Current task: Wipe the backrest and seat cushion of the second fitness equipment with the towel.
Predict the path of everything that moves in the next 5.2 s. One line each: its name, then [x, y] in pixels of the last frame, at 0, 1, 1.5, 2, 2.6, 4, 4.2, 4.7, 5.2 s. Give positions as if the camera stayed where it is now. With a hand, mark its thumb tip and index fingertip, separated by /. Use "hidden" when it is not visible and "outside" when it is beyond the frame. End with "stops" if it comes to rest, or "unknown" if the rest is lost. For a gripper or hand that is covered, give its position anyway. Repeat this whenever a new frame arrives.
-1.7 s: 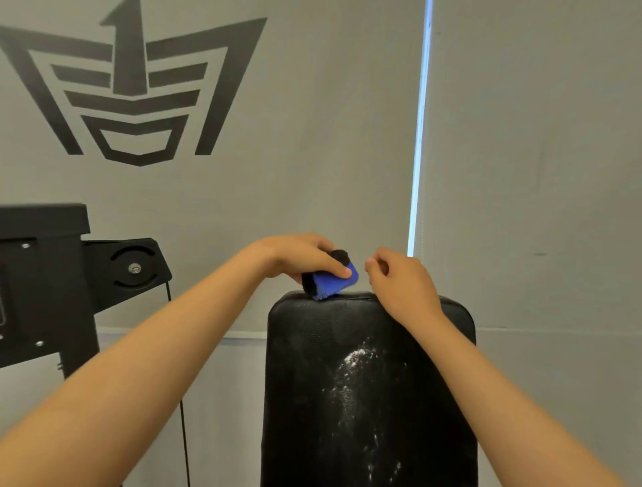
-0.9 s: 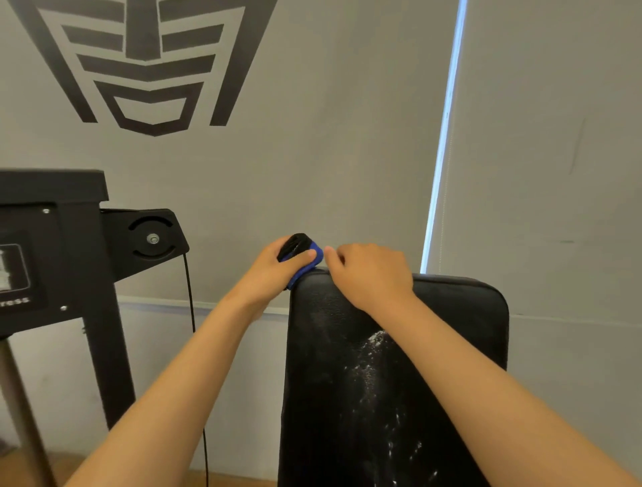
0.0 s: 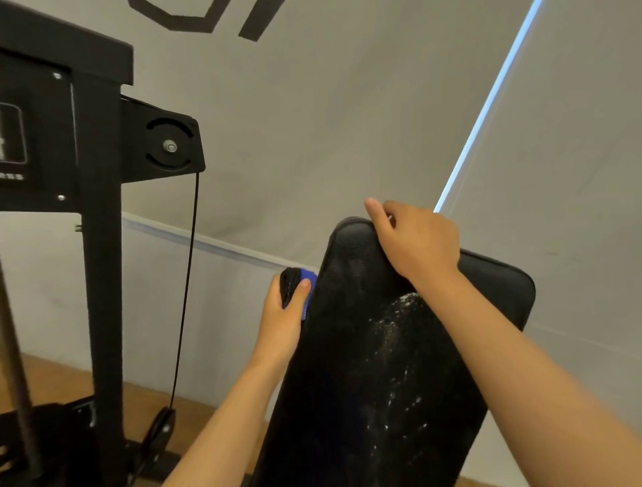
blue and black towel: [298, 288] [284, 335] [270, 375] [272, 372] [259, 407] outside [238, 474] outside outside
left hand: [307, 276]/[312, 271] [289, 321]/[294, 324] [278, 366]/[281, 361] [276, 368]/[282, 358] [265, 404]/[271, 398] [244, 481]/[248, 477] [247, 467]/[251, 464] outside outside
right hand: [371, 197]/[389, 230] [319, 288]/[332, 250] [298, 367]/[315, 325] [305, 367]/[319, 329] [302, 370]/[317, 332] [285, 370]/[316, 334] [286, 369]/[314, 332] [288, 369]/[316, 330] [263, 464]/[267, 430]

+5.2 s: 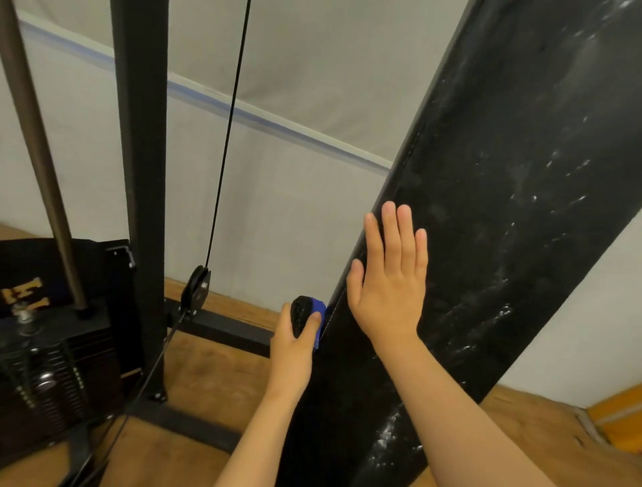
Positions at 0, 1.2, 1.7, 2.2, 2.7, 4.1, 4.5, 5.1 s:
blue and black towel: [308, 317] [281, 379] [261, 420] [262, 420] [252, 444] outside outside outside
left hand: [319, 313]/[318, 307] [288, 372]/[287, 361] [272, 411]/[269, 404] [270, 415]/[267, 403] [260, 434]/[262, 428] outside outside outside
right hand: [362, 255]/[378, 207] [356, 257]/[362, 219] [355, 260]/[363, 221] [354, 261]/[361, 223] [355, 260]/[362, 223] outside outside outside

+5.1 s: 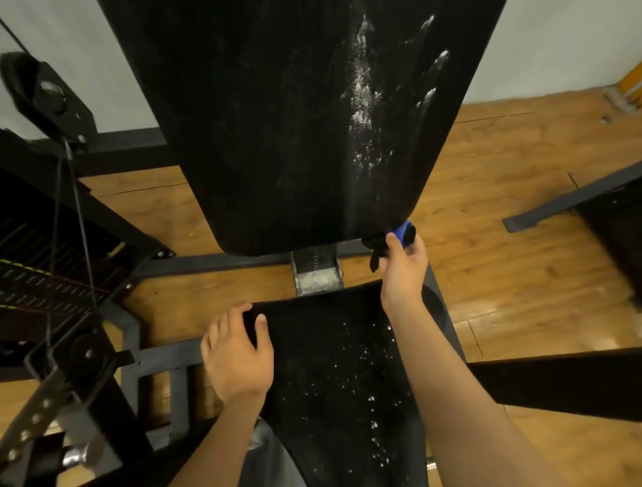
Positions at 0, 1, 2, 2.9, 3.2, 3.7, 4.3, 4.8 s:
blue and black towel: [391, 239] [351, 249] [286, 262] [228, 262] [308, 259] [401, 231] [469, 270] hidden
left hand: [258, 316]/[252, 306] [259, 316]/[252, 306] [233, 321]/[219, 319] [231, 322]/[219, 322] [231, 322]/[218, 321] [230, 321]/[217, 322] [315, 317]/[279, 263] unknown
right hand: [390, 236]/[399, 224] [343, 251]/[362, 232] [284, 265]/[296, 240] [234, 273]/[235, 257] [309, 259]/[320, 237] [398, 237]/[411, 211] [487, 259]/[476, 237] unknown

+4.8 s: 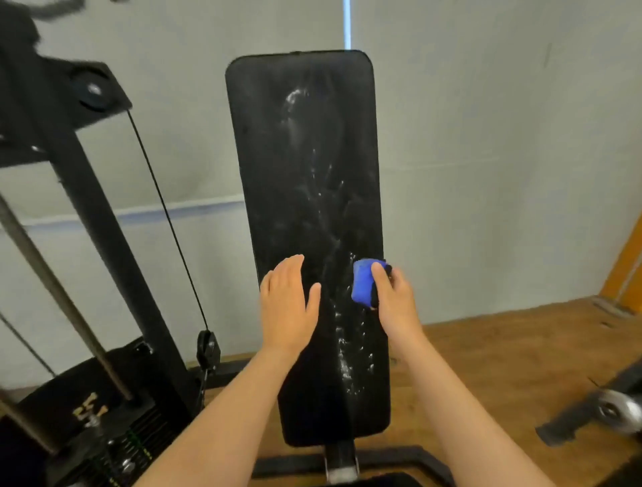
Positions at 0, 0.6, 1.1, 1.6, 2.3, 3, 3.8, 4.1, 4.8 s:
blue and black towel: [369, 281] [348, 83] [364, 61] [357, 40] [319, 52] [290, 76] [275, 74] [246, 55] [232, 88]
left hand: [315, 282]/[300, 255] [272, 97]/[259, 68] [251, 48]/[252, 52] [254, 54]/[253, 54] [247, 92]/[229, 80] [244, 97]/[235, 93] [236, 105]/[241, 113] [234, 114]/[242, 115] [228, 143]/[243, 141]
right hand: [377, 264]/[370, 270] [343, 73]/[352, 71] [357, 63]/[363, 51] [352, 43]/[356, 29] [314, 60]/[317, 40] [287, 88]/[287, 65] [271, 82]/[272, 62] [242, 63]/[245, 43] [234, 98]/[230, 76]

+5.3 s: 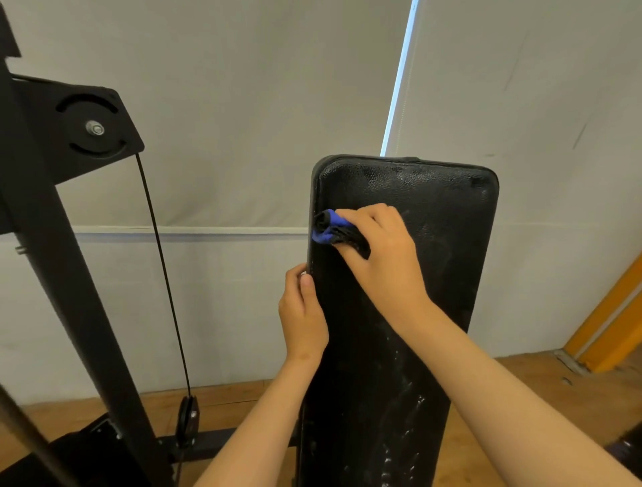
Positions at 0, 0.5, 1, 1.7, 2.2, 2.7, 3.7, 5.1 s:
blue and black towel: [338, 231] [397, 208] [387, 269] [437, 242] [429, 292] [460, 282] [469, 346] [415, 337]
left hand: [304, 273]/[314, 266] [329, 277]/[315, 265] [333, 279]/[315, 268] [325, 280]/[315, 272] [322, 280]/[313, 273] [318, 281]/[309, 273] [318, 281]/[312, 278] [325, 284]/[309, 281]
right hand: [339, 241]/[342, 211] [394, 219]/[403, 192] [387, 279]/[391, 251] [433, 253]/[442, 231] [427, 305]/[431, 276] [454, 295]/[462, 268] [463, 353]/[470, 330] [414, 349]/[420, 323]

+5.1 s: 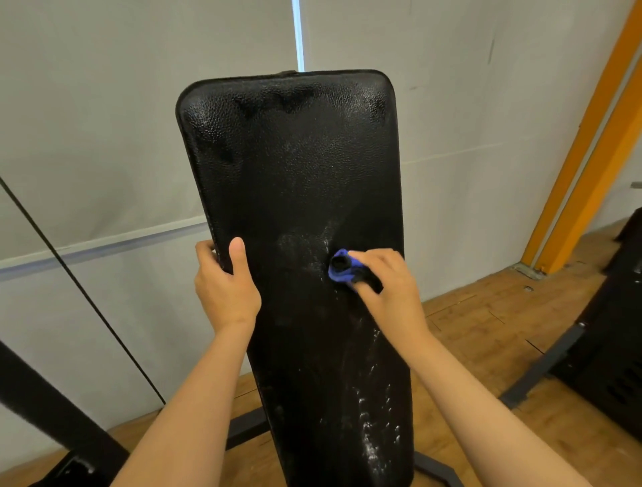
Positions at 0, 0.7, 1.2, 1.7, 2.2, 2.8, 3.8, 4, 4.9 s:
blue and black towel: [351, 270] [335, 266] [307, 267] [297, 219] [279, 273] [247, 273] [283, 326] [331, 266] [344, 303]
left hand: [232, 237]/[225, 242] [231, 241]/[237, 251] [231, 239]/[236, 260] [226, 241]/[239, 267] [231, 287]/[249, 290] [220, 294]/[245, 289] [235, 291]/[243, 286] [240, 290]/[242, 283] [236, 293]/[243, 293]
right hand: [353, 282]/[352, 254] [339, 279]/[335, 249] [309, 283]/[304, 253] [291, 230]/[292, 204] [267, 282]/[276, 260] [234, 280]/[245, 259] [282, 338]/[276, 310] [323, 271]/[332, 246] [338, 313]/[345, 288]

